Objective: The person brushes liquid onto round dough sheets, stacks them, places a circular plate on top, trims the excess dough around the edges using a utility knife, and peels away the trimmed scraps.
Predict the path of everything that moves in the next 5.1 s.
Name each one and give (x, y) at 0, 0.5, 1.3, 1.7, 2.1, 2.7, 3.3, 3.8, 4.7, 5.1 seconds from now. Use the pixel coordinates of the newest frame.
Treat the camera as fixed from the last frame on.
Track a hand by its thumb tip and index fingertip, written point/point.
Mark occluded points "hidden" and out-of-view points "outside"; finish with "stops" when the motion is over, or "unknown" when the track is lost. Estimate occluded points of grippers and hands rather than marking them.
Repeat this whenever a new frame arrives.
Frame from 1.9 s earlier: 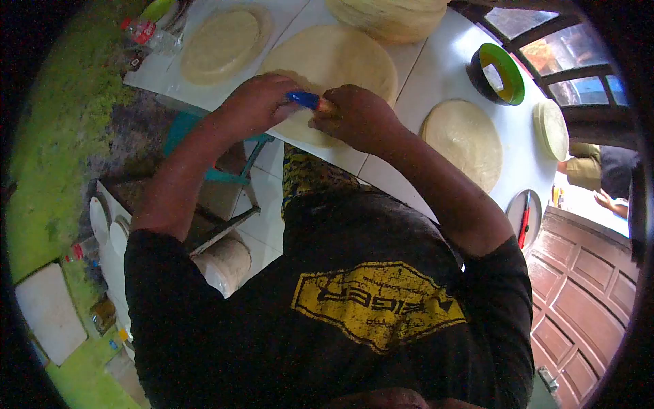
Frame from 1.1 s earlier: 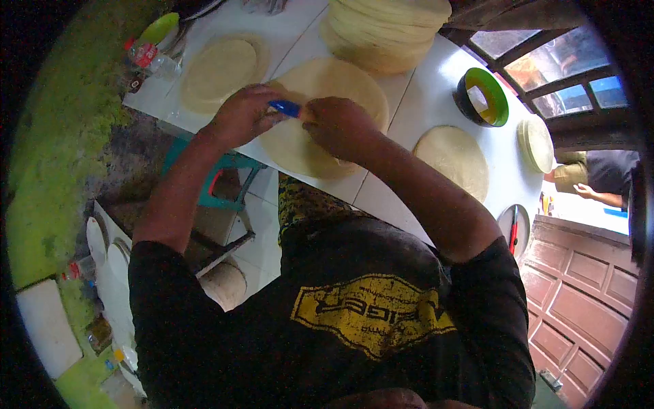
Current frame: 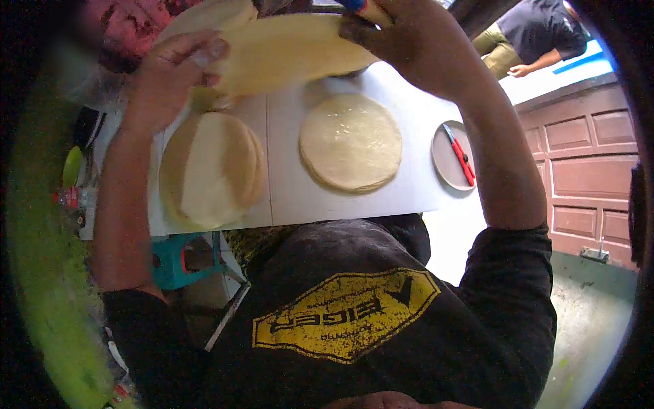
pastry brush with blue-tipped handle: (372, 11) (427, 75) (400, 175) (399, 177) (404, 166) (388, 45) (378, 98) (367, 113) (334, 120) (364, 141)
round dough sheet: (290, 53) (361, 104) (353, 138) stops
left hand: (219, 43)/(221, 38) (336, 88)/(329, 80) (335, 184)/(341, 173) (332, 186)/(337, 176) (327, 194)/(328, 182) (324, 199)/(329, 183) (327, 191)/(327, 184) (325, 196)/(327, 178) stops
right hand: (345, 29)/(353, 4) (415, 87)/(418, 83) (397, 174)/(393, 165) (395, 176)/(392, 168) (403, 167)/(397, 157) (379, 39)/(375, 45) (380, 76)/(371, 94) (365, 96)/(362, 113) (330, 132)/(329, 126) (363, 157)/(360, 148)

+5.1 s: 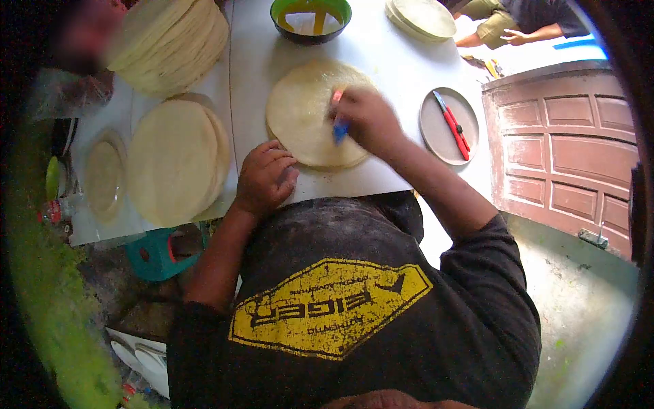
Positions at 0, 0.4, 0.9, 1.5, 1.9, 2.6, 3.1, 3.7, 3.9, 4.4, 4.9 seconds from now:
pastry brush with blue-tipped handle: (338, 113) (314, 146) (387, 91) (315, 154) (307, 145) (359, 144) (329, 164) (360, 136) (362, 135) (348, 10) (369, 126)
left hand: (293, 175)/(293, 161) (293, 174)/(293, 161) (293, 171)/(291, 154) (291, 171)/(289, 155) (287, 167)/(285, 153) (288, 167)/(285, 155) (287, 166)/(284, 153) (287, 165)/(285, 154) (287, 165)/(284, 154) (296, 167)/(292, 153) (306, 170)/(308, 159)
right hand: (337, 132)/(333, 121) (322, 152)/(310, 150) (374, 86)/(380, 90) (316, 157)/(312, 151) (312, 149)/(299, 147) (361, 154)/(352, 144) (333, 163)/(326, 158) (362, 147)/(355, 137) (355, 144)/(349, 138) outside/(351, 12) (370, 128)/(355, 120)

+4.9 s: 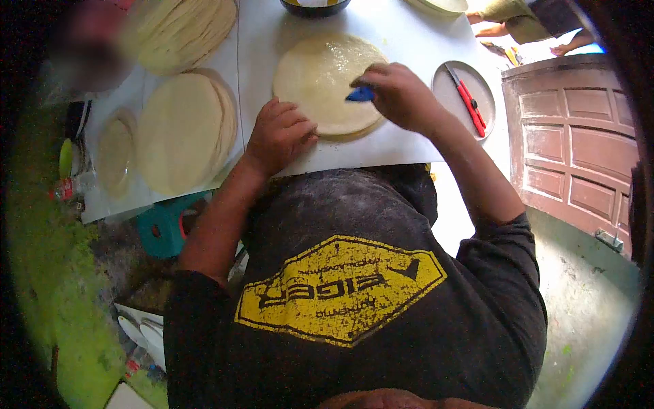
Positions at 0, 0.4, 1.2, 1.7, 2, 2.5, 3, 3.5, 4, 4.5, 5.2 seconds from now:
pastry brush with blue-tipped handle: (374, 92) (366, 123) (362, 115) (363, 111) (364, 114) (362, 108) (365, 116) stops
left hand: (311, 139)/(313, 126) (312, 132)/(310, 126) (318, 137)/(320, 126) (321, 138)/(321, 132) (322, 133)/(320, 127) (325, 134)/(325, 128) (324, 125)/(325, 119) (332, 135)/(328, 130) (331, 134)/(329, 124) stops
right hand: (375, 95)/(359, 86) (355, 138)/(355, 124) (356, 123)/(356, 117) (350, 122)/(351, 113) (351, 123)/(351, 113) (351, 115)/(350, 107) (353, 127)/(351, 115) (353, 121)/(352, 110) (355, 123)/(355, 112) (354, 131)/(354, 116) (354, 125)/(354, 112)

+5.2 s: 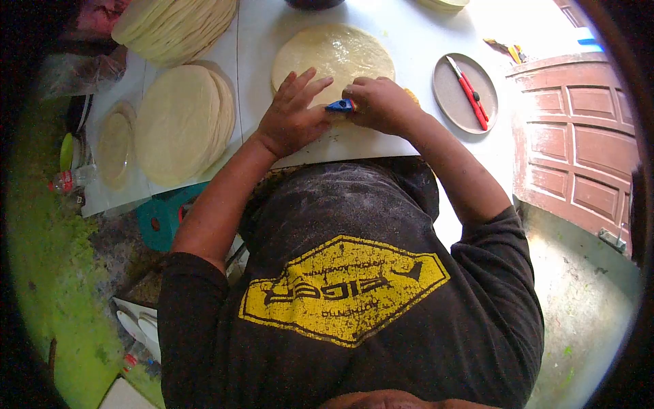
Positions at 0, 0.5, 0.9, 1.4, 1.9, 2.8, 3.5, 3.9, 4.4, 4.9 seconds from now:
pastry brush with blue-tipped handle: (366, 103) (364, 111) (365, 108) (359, 99) (311, 99) (207, 126) (176, 99) (161, 5) outside (400, 93)
round dough sheet: (178, 125) (178, 125) (178, 125) (178, 125) (178, 125) (176, 122) (173, 122) (153, 51) (277, 8) (331, 67)
left hand: (329, 121)/(325, 114) (329, 119)/(332, 111) (328, 119)/(331, 110) (320, 131)/(322, 122) (256, 181)/(249, 163) (179, 174)/(172, 159) (144, 158)/(142, 144) (91, 100)/(94, 85) outside (306, 111)/(314, 95)
right hand: (353, 115)/(353, 102) (355, 124)/(349, 107) (356, 121)/(349, 103) (353, 112)/(350, 94) (308, 105)/(290, 95) (205, 142)/(204, 132) (174, 108)/(170, 101) (153, 28)/(158, 8) outside (390, 96)/(384, 89)

